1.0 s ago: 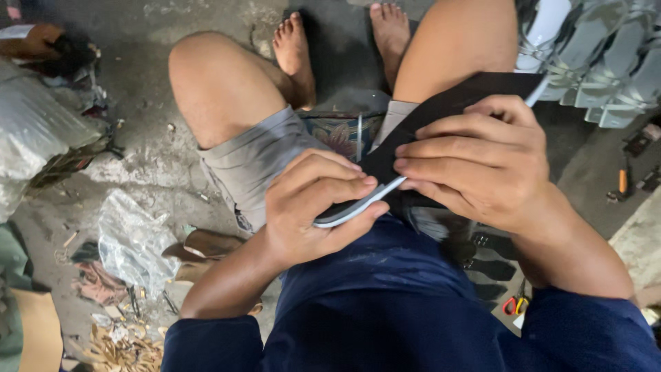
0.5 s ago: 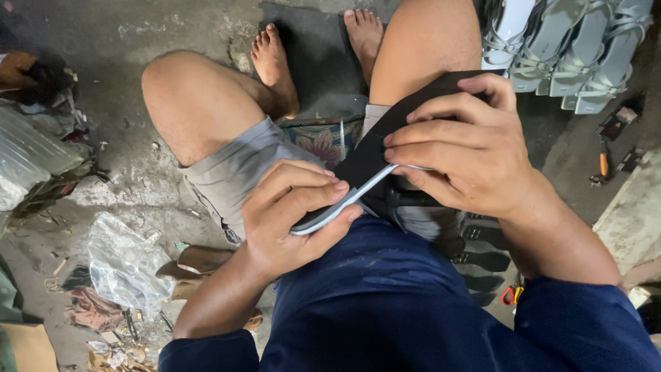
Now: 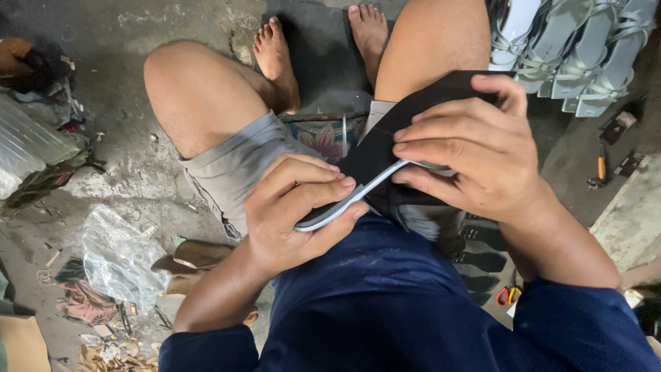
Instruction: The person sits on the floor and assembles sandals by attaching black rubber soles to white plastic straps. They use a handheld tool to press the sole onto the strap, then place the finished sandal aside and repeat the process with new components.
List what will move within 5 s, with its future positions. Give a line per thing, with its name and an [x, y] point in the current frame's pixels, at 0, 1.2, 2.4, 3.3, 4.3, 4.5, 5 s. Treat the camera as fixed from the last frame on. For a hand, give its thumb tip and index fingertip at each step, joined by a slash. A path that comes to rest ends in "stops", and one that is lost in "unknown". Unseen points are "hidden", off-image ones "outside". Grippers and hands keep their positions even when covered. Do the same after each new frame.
white strappy sandal with black sole: [390, 148] [374, 124] [324, 174] [328, 182] [330, 187] stops
black-handled hand tool: [415, 197] [415, 197] hidden [406, 216] [401, 192] stops
left hand: [363, 204]/[346, 187] [356, 160]/[344, 125] [334, 179]/[285, 80] [344, 227]/[312, 117] [335, 205]/[318, 120] [337, 205]/[322, 120] [332, 204]/[307, 106]
right hand: [395, 174]/[402, 154] [392, 141]/[384, 127] [386, 221]/[366, 184] [374, 226]/[366, 211] [369, 205]/[361, 191] [366, 201]/[358, 187] [363, 198]/[356, 183]

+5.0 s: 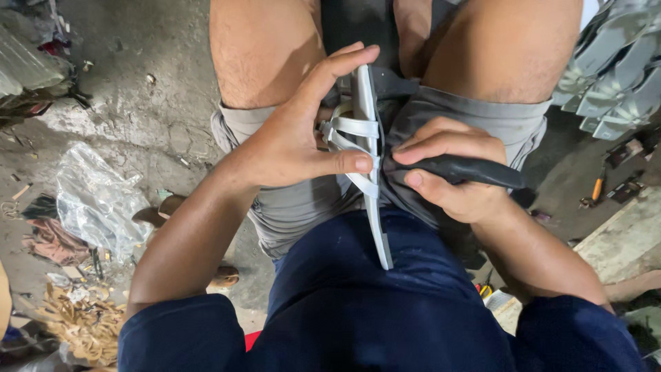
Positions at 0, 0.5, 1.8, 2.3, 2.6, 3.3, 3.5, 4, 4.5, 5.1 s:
white strappy sandal with black sole: [369, 160] [368, 168] [397, 148] [407, 155] [401, 157] [390, 185] [390, 188] [389, 177] [390, 175] [395, 179]
black-handled hand tool: [458, 169] [464, 157] [525, 164] [553, 175] [531, 187] [471, 221] [471, 216] [472, 220] [485, 227] [471, 211]
left hand: [370, 177]/[365, 59] [365, 156]/[370, 66] [396, 160]/[412, 114] [419, 170]/[432, 113] [410, 203]/[441, 83] [387, 215]/[410, 171] [390, 217]/[416, 177] [394, 221]/[419, 191] [398, 241]/[423, 157] [395, 224]/[409, 140]
right hand: [404, 176]/[399, 158] [407, 169]/[402, 150] [446, 173]/[442, 152] [457, 185]/[452, 163] [449, 204]/[443, 184] [415, 216]/[416, 208] [418, 218]/[417, 207] [423, 224]/[421, 212] [431, 244]/[422, 230] [426, 231]/[416, 219]

